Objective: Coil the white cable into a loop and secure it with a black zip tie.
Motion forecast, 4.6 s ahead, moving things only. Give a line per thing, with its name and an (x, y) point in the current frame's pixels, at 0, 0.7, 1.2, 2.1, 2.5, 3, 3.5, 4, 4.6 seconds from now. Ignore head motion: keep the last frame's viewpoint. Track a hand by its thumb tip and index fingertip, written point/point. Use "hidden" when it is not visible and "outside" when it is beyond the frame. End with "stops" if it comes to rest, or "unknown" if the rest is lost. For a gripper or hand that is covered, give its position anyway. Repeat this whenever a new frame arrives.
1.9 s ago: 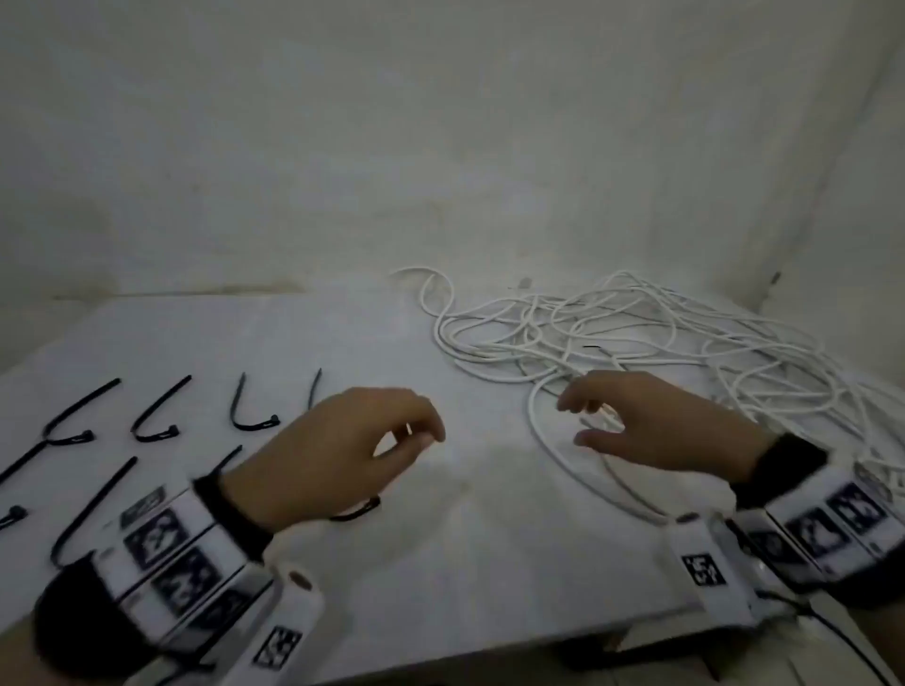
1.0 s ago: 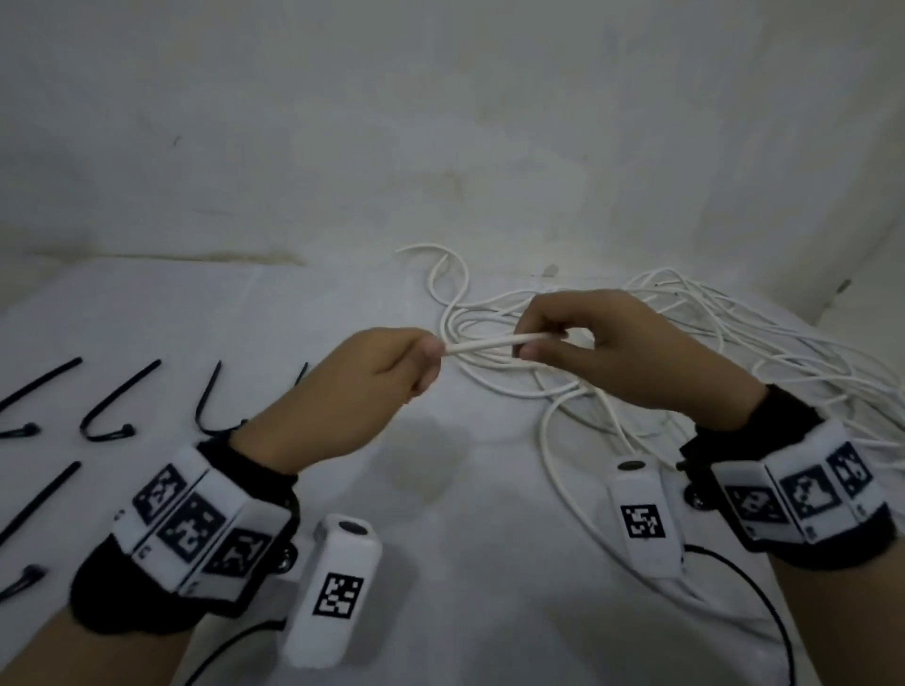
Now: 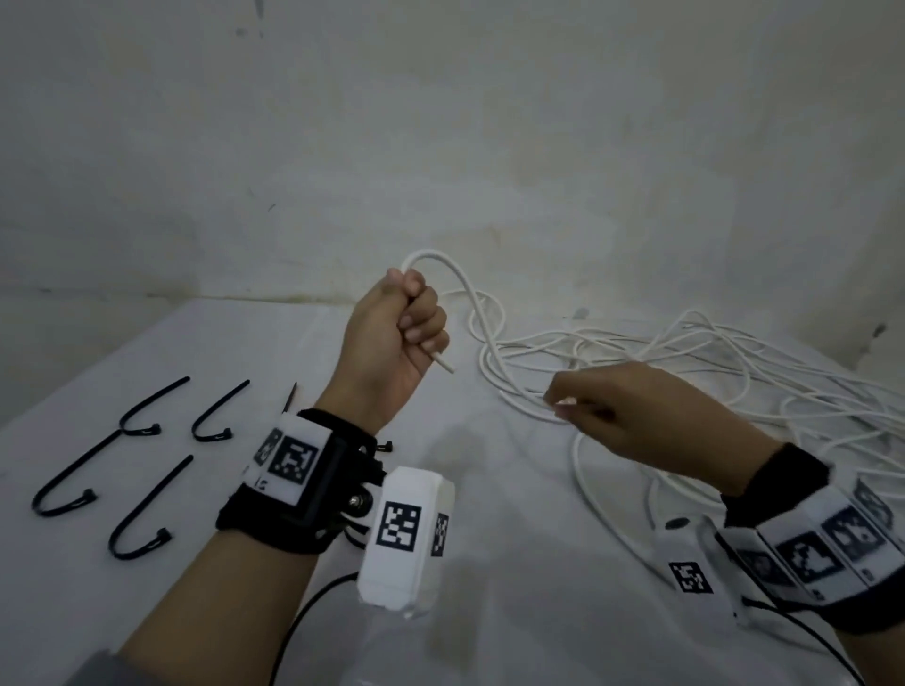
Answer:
white cable: (467, 287) (535, 390) (525, 376) (425, 345) (449, 360) (470, 395) (478, 403) (437, 373) (415, 367)
left hand: (401, 271)/(410, 295) (513, 347)/(531, 396) (480, 337)/(484, 377) (379, 326)/(389, 345) (407, 337)/(422, 364) (444, 353)/(455, 384) (443, 354)/(456, 386) (398, 340)/(403, 358) (373, 337)/(382, 355)
right hand: (557, 410)/(556, 410) (535, 366)/(524, 342) (516, 327)/(524, 350) (610, 379)/(545, 357) (488, 403)/(466, 419) (475, 383)/(475, 373) (485, 338)/(510, 342) (588, 356)/(579, 354) (597, 390)/(591, 396)

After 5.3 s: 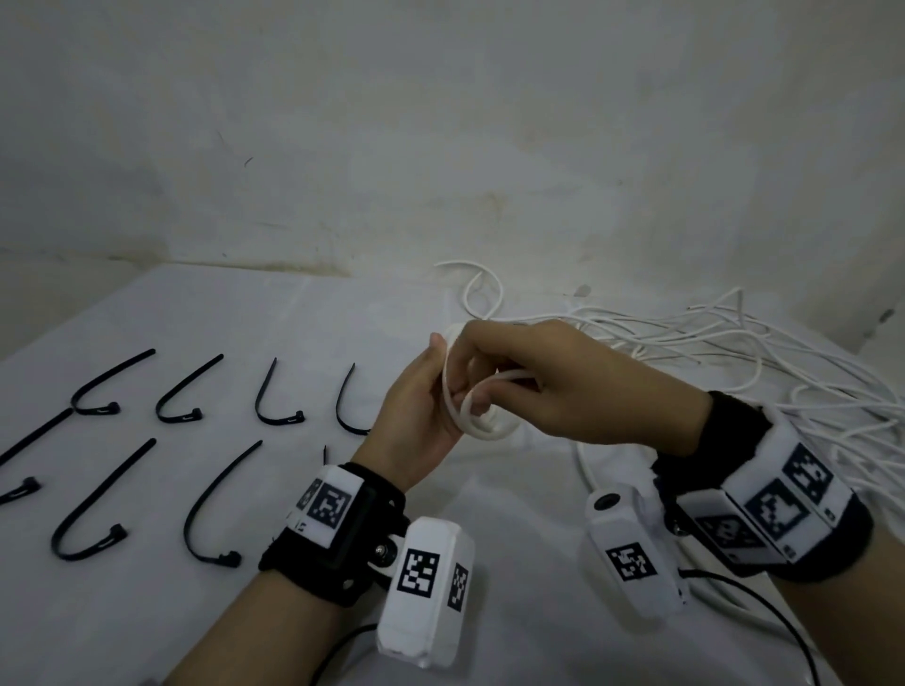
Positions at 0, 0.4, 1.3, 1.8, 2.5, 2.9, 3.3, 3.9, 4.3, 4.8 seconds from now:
white cable: (481, 389) (502, 393) (491, 405) (489, 405) (486, 400) (489, 393) (483, 385) (495, 367) (501, 337) (482, 346)
left hand: (446, 343)/(495, 372) (460, 343)/(489, 377) (476, 350)/(472, 374) (468, 336)/(461, 379) (446, 326)/(456, 376) (449, 325)/(451, 370) (433, 318)/(442, 365) (474, 335)/(467, 368) (430, 322)/(509, 377) (494, 399)/(509, 389)
right hand: (476, 390)/(458, 383) (483, 342)/(490, 335) (478, 341)/(465, 347) (481, 329)/(472, 334) (483, 328)/(487, 333) (499, 308)/(495, 360) (500, 303)/(499, 352) (499, 280)/(525, 333) (535, 255)/(548, 312) (556, 278)/(553, 334)

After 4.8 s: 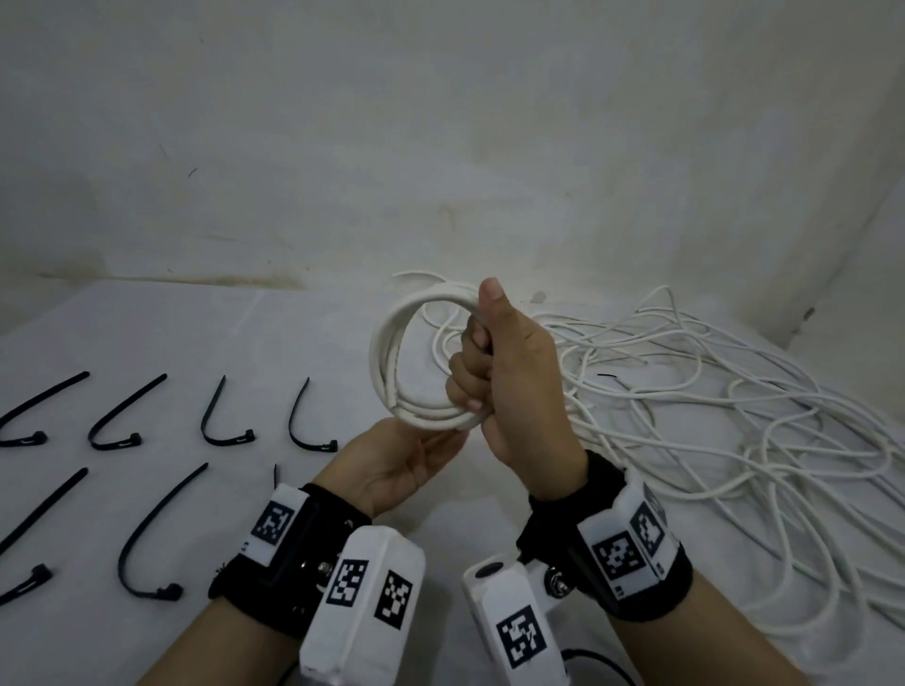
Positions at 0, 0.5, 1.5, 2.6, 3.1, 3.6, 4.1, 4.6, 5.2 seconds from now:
white cable: (430, 356) (490, 368) (451, 397) (454, 396) (462, 417) (477, 428) (446, 406) (457, 398) (447, 392)
left hand: (447, 408)/(461, 397) (427, 373)/(444, 350) (418, 366)/(444, 366) (421, 351)/(440, 375) (431, 365)/(419, 397) (447, 363)/(437, 403) (412, 350)/(409, 390) (421, 346)/(425, 390) (413, 358)/(437, 362)
right hand: (493, 288)/(495, 343) (549, 315)/(539, 363) (466, 351)/(470, 357) (479, 350)/(499, 376) (513, 341)/(492, 341) (550, 325)/(523, 334) (505, 347)/(489, 331) (476, 361)/(506, 371) (455, 348)/(465, 351)

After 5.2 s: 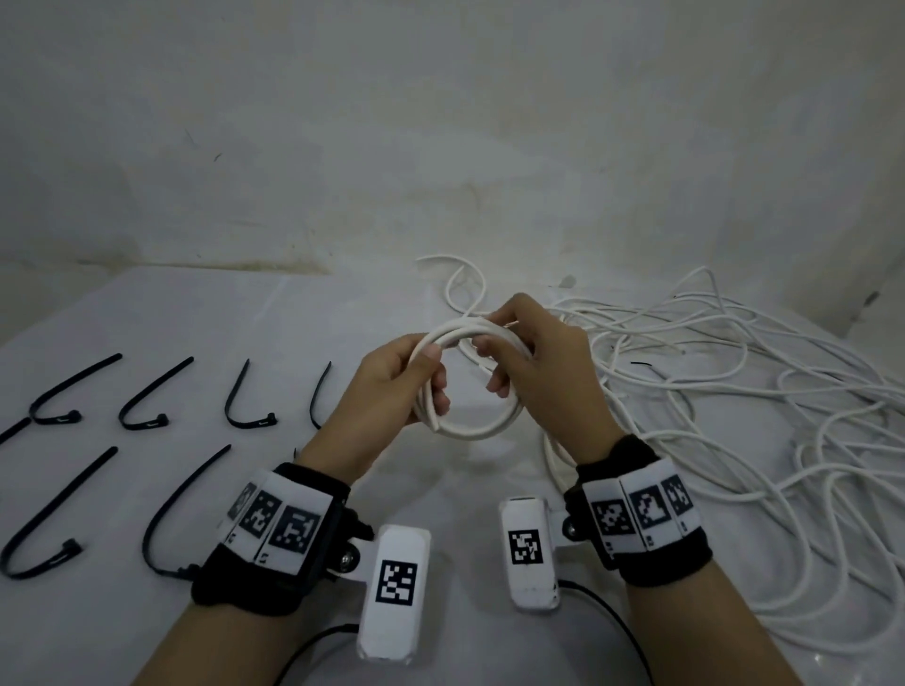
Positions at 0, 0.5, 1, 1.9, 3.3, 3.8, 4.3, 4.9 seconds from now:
white cable: (470, 378) (474, 382) (513, 330) (558, 320) (495, 375) (486, 357) (489, 354) (480, 350)
left hand: (434, 342)/(459, 347) (439, 345)/(460, 365) (517, 391)/(545, 450) (496, 326)/(516, 304) (482, 315)/(488, 333) (439, 301)/(459, 314) (441, 301)/(457, 317) (422, 306)/(439, 320)
right hand: (478, 332)/(489, 335) (521, 298)/(493, 359) (589, 261)/(577, 328) (658, 270)/(618, 326) (487, 337)/(520, 305) (501, 312)/(507, 290) (496, 314)/(534, 312) (538, 296)/(498, 282)

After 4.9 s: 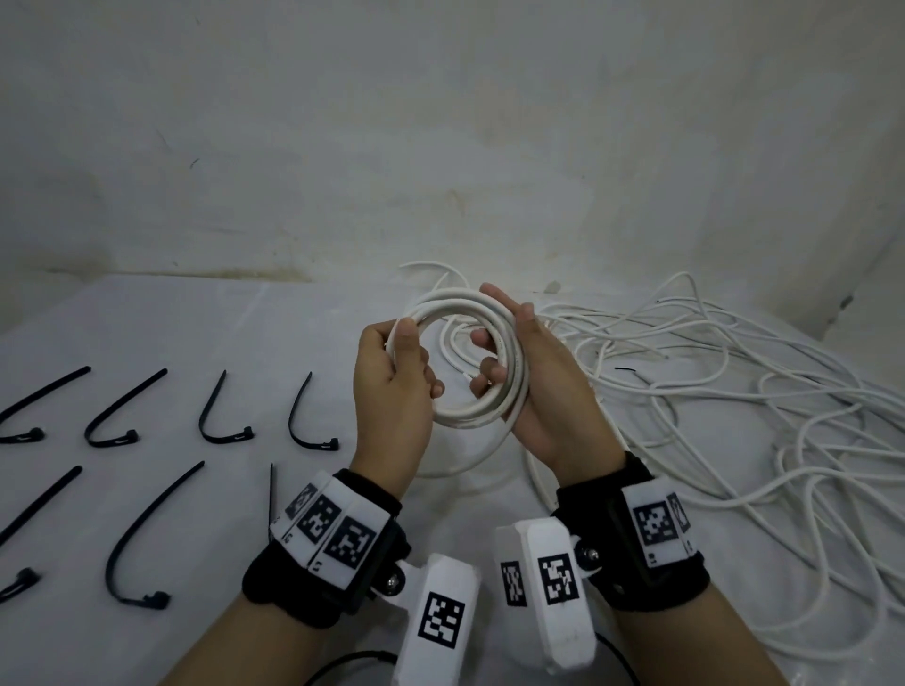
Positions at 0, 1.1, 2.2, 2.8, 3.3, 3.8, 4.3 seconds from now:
white cable: (462, 359) (510, 350) (506, 348) (468, 357) (444, 349) (434, 352) (470, 372)
left hand: (402, 315)/(420, 329) (449, 322)/(456, 324) (469, 363)/(483, 348) (429, 327)/(461, 324) (402, 320)/(430, 312) (391, 316)/(421, 315) (429, 333)/(459, 337)
right hand: (519, 303)/(480, 290) (575, 289)/(542, 331) (584, 308)/(545, 342) (536, 310)/(502, 298) (502, 328)/(502, 333) (482, 346)/(502, 354) (517, 337)/(490, 341)

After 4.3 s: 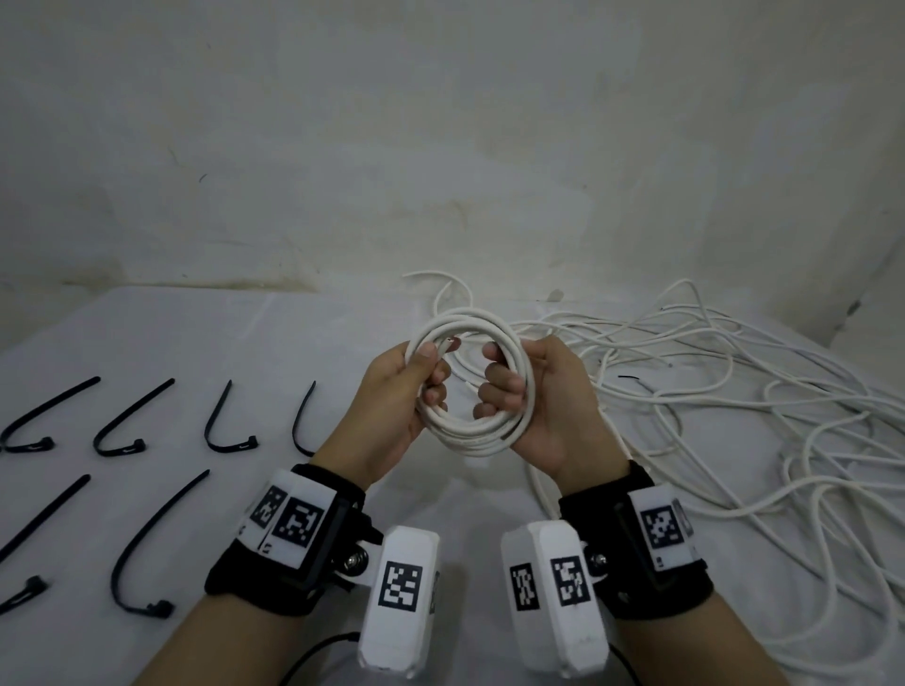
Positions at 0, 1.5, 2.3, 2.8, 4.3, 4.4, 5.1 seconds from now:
white cable: (471, 382) (471, 380) (473, 394) stops
black zip tie: (296, 426) (296, 426) (296, 426) (296, 426) (296, 426) (296, 426) (304, 391)
left hand: (430, 342)/(460, 346) (423, 331)/(455, 347) (439, 349)/(466, 357) (441, 351)/(471, 369) (379, 332)/(386, 353) (339, 351)/(322, 378) (314, 410)/(296, 407)
right hand: (517, 346)/(490, 351) (533, 325)/(507, 371) (471, 352)/(469, 317) (481, 342)/(493, 348) (506, 328)/(511, 381) (506, 331)/(511, 383) (512, 326)/(517, 380)

